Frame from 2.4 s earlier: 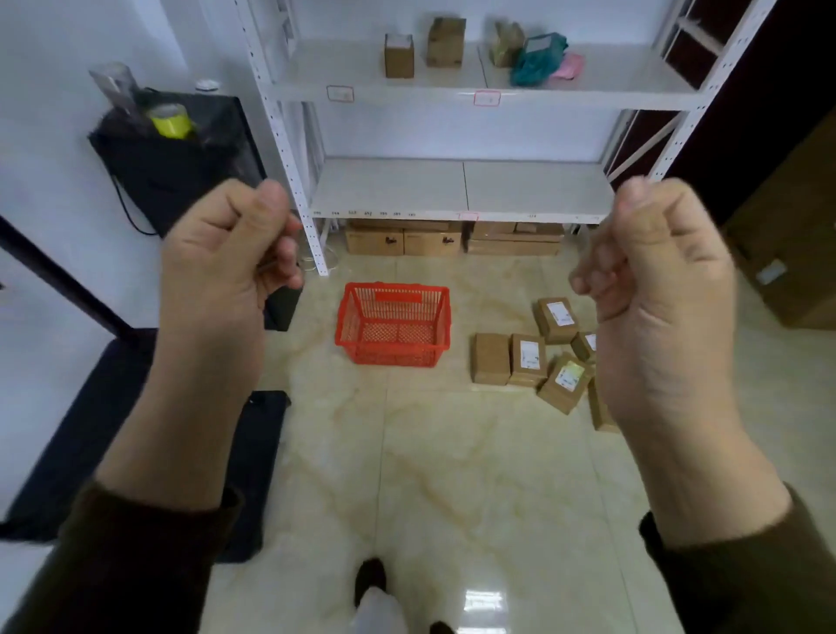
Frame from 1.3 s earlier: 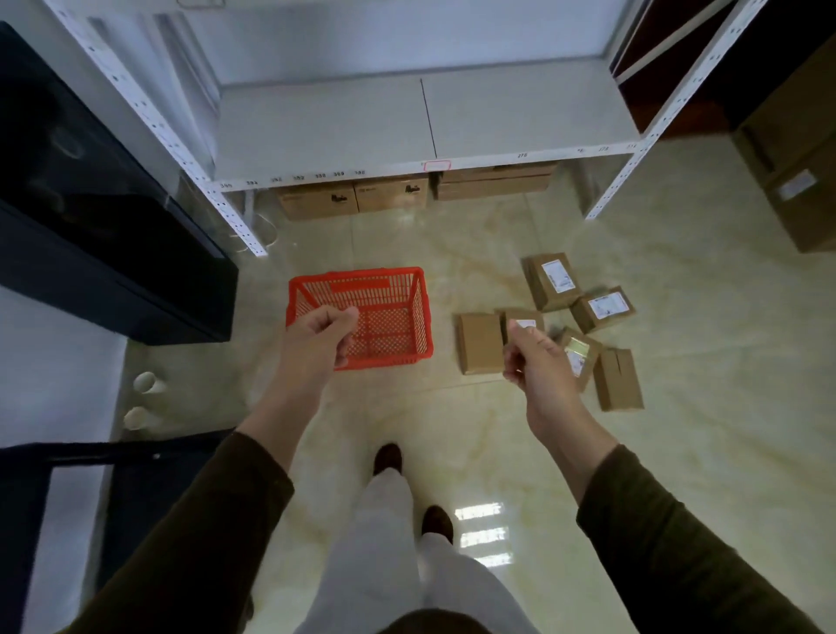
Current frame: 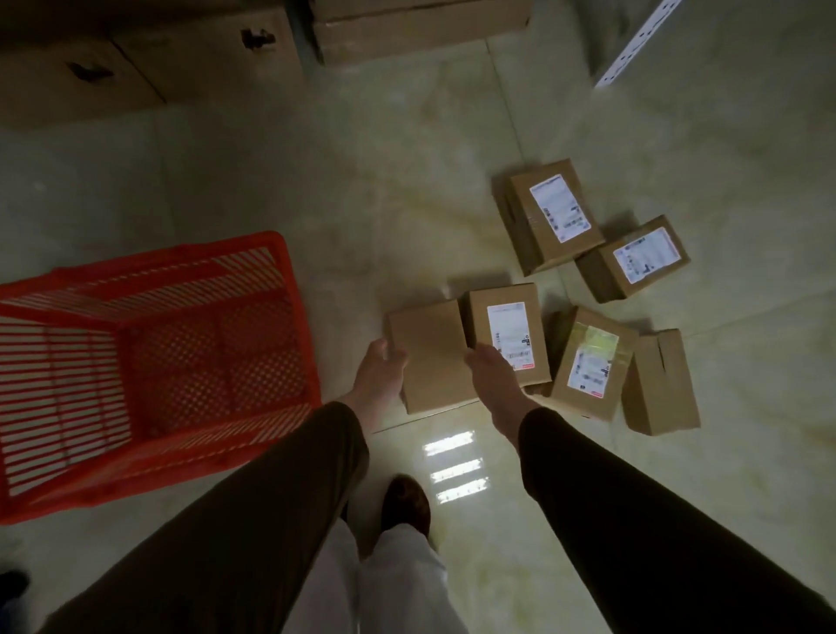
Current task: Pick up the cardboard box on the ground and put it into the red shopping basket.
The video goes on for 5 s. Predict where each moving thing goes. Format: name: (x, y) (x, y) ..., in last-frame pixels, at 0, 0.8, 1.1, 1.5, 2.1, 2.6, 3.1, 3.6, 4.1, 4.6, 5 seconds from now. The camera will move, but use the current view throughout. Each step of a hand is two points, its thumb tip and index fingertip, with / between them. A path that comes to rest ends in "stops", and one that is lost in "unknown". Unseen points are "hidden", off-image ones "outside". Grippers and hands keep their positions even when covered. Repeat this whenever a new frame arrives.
plain cardboard box: (432, 354) (430, 346) (421, 326) (326, 338) (123, 354) (91, 365) (137, 370) (152, 369) (155, 369) (148, 367) (142, 365)
left hand: (402, 348)/(385, 337) (414, 356)/(399, 335) (392, 346)/(379, 318) (254, 367)/(256, 337) (21, 402)/(14, 355) outside (67, 366)/(51, 338) (88, 365)/(84, 326) (99, 358)/(89, 316) (92, 357)/(78, 310) (95, 373)/(63, 324)
right hand: (471, 360)/(465, 365) (469, 347)/(462, 335) (462, 321)/(463, 301) (362, 322)/(375, 298) (126, 338)/(170, 305) (104, 349)/(149, 324) (135, 370)/(181, 365) (163, 369)/(203, 351) (172, 398)/(197, 391) (169, 400)/(187, 387) (165, 400)/(174, 398)

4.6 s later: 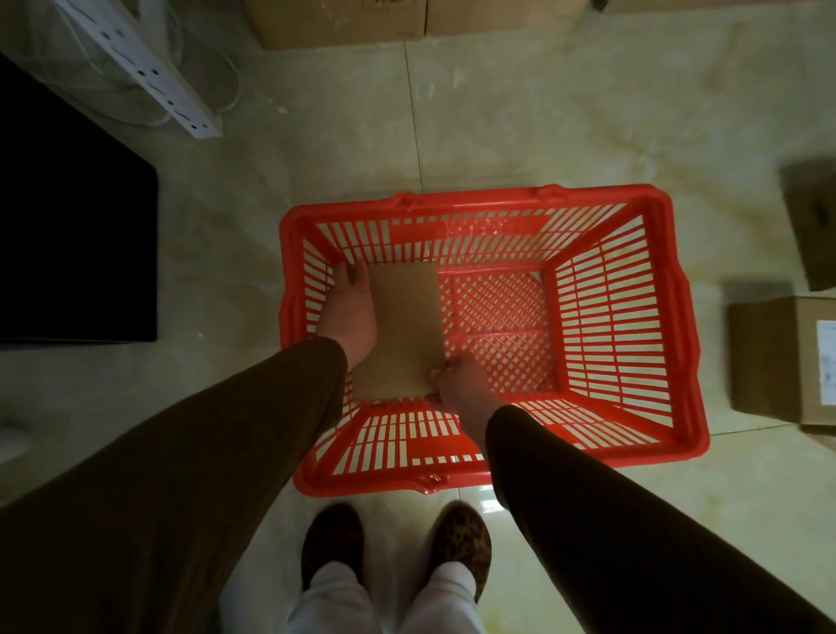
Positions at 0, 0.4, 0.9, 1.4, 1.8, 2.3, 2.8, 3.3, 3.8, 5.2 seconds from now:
plain cardboard box: (400, 331) (382, 319) stops
cardboard box with red-marked white label: (790, 359) (790, 359) (790, 359) (790, 359) (790, 359) (790, 359) (790, 359) (801, 357) outside (591, 340)
left hand: (366, 309)/(361, 253) (385, 329)/(360, 265) (509, 390)/(476, 325) outside/(805, 418) outside outside outside/(828, 333) outside/(802, 347) outside (580, 390)/(534, 357)
right hand: (434, 373)/(442, 360) (448, 373)/(446, 371) (619, 407)/(618, 372) outside outside outside outside outside outside (676, 362)/(752, 247)

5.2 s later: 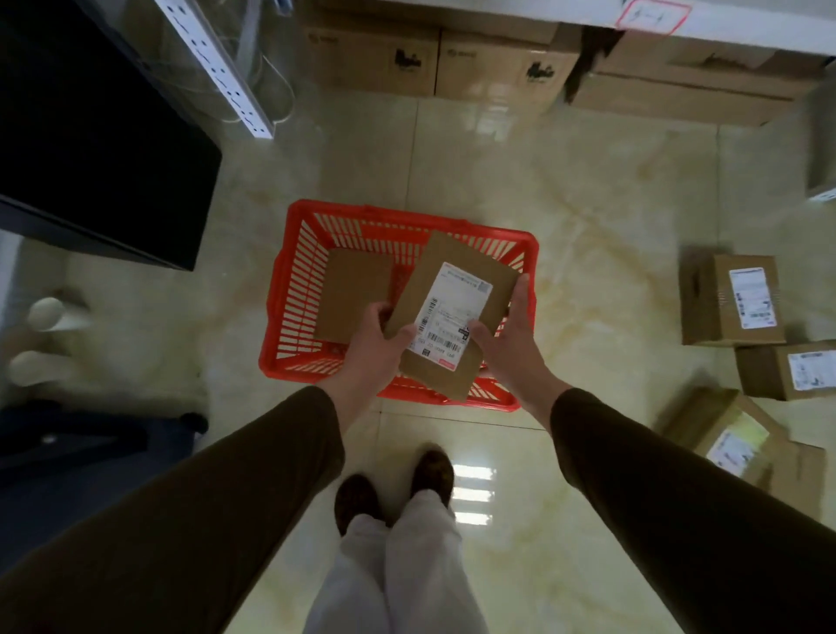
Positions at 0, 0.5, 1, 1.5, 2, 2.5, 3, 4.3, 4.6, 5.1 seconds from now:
cardboard box with red-marked white label: (451, 314) (446, 314) (438, 315) (442, 315) (438, 311) (420, 305) (408, 305) (397, 300) stops
left hand: (413, 325)/(399, 306) (410, 301)/(410, 286) (407, 290)/(400, 276) (421, 288)/(422, 258) (416, 288)/(416, 262) (404, 283)/(403, 253) (392, 287)/(386, 249) (719, 432)/(706, 401) (817, 448)/(797, 414) outside
right hand: (471, 324)/(526, 271) (446, 329)/(494, 285) (452, 334)/(488, 328) (460, 327)/(482, 328) (445, 336)/(471, 342) (441, 339)/(442, 348) (430, 339)/(431, 346) (794, 470)/(804, 452) outside outside

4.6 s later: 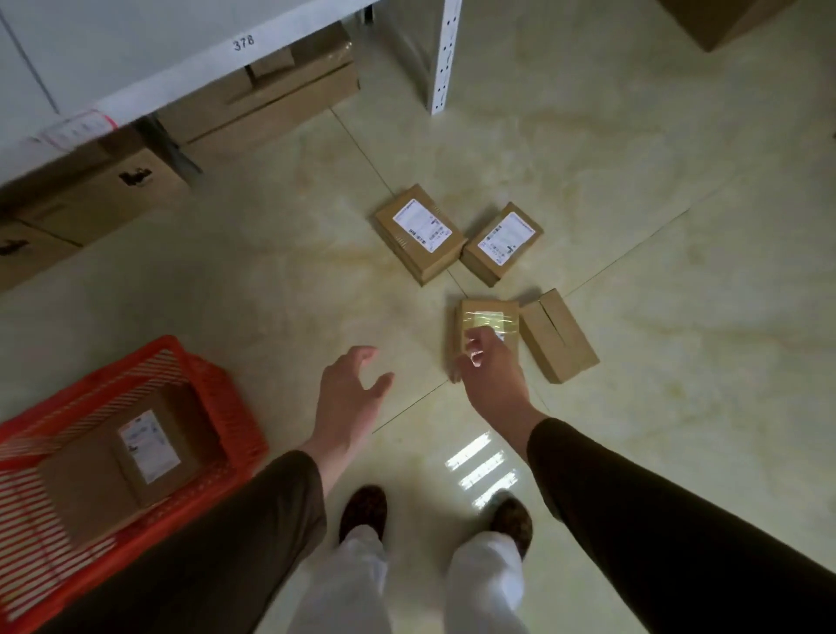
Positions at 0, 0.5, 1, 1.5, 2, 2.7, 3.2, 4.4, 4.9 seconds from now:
narrow taped cardboard box: (558, 336) (558, 336) (558, 336) (550, 336) (546, 284) (329, 391) (204, 455) (154, 446) (175, 427)
left hand: (390, 369)/(378, 349) (513, 331)/(493, 315) (559, 309)/(540, 308) (551, 328)/(537, 326) (544, 278)/(527, 262) (296, 410)/(263, 395) (161, 479)/(130, 458) (138, 460)/(123, 447) (166, 435)/(142, 424)
right hand: (461, 356)/(465, 336) (557, 310)/(557, 299) (577, 300)/(581, 293) (567, 328)/(565, 320) (574, 263)/(563, 252) (338, 373)/(334, 343) (196, 438)/(198, 407) (157, 442)/(172, 412) (181, 417)/(189, 412)

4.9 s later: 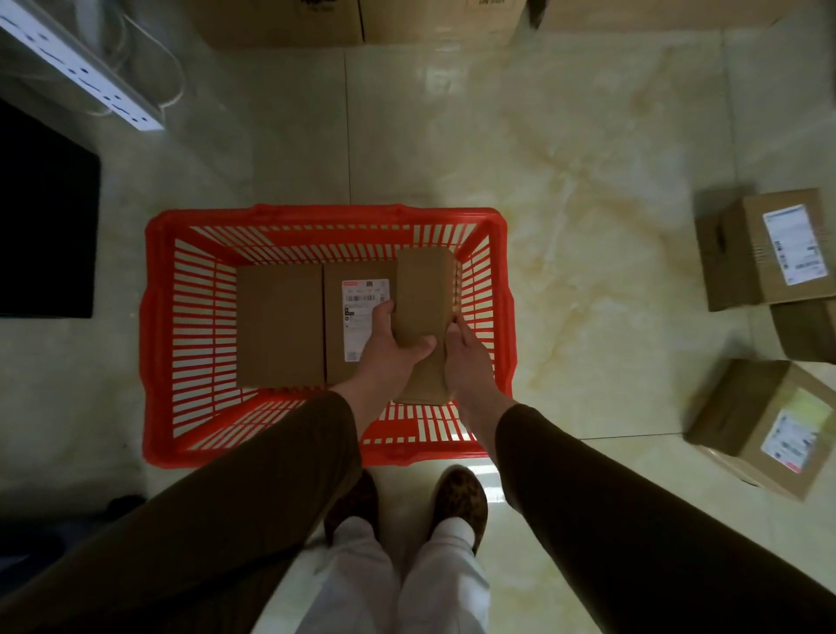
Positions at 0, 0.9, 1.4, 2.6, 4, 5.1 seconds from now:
narrow taped cardboard box: (425, 323) (441, 308) (440, 322) stops
cardboard box with white barcode label: (776, 248) (776, 248) (776, 248) (776, 248) (778, 246) outside
left hand: (434, 333)/(399, 299) (444, 331)/(427, 296) (430, 331)/(429, 306) outside (800, 279)/(771, 270) outside
right hand: (454, 320)/(445, 314) (439, 323)/(446, 309) (461, 323)/(444, 317) outside outside/(826, 268) outside

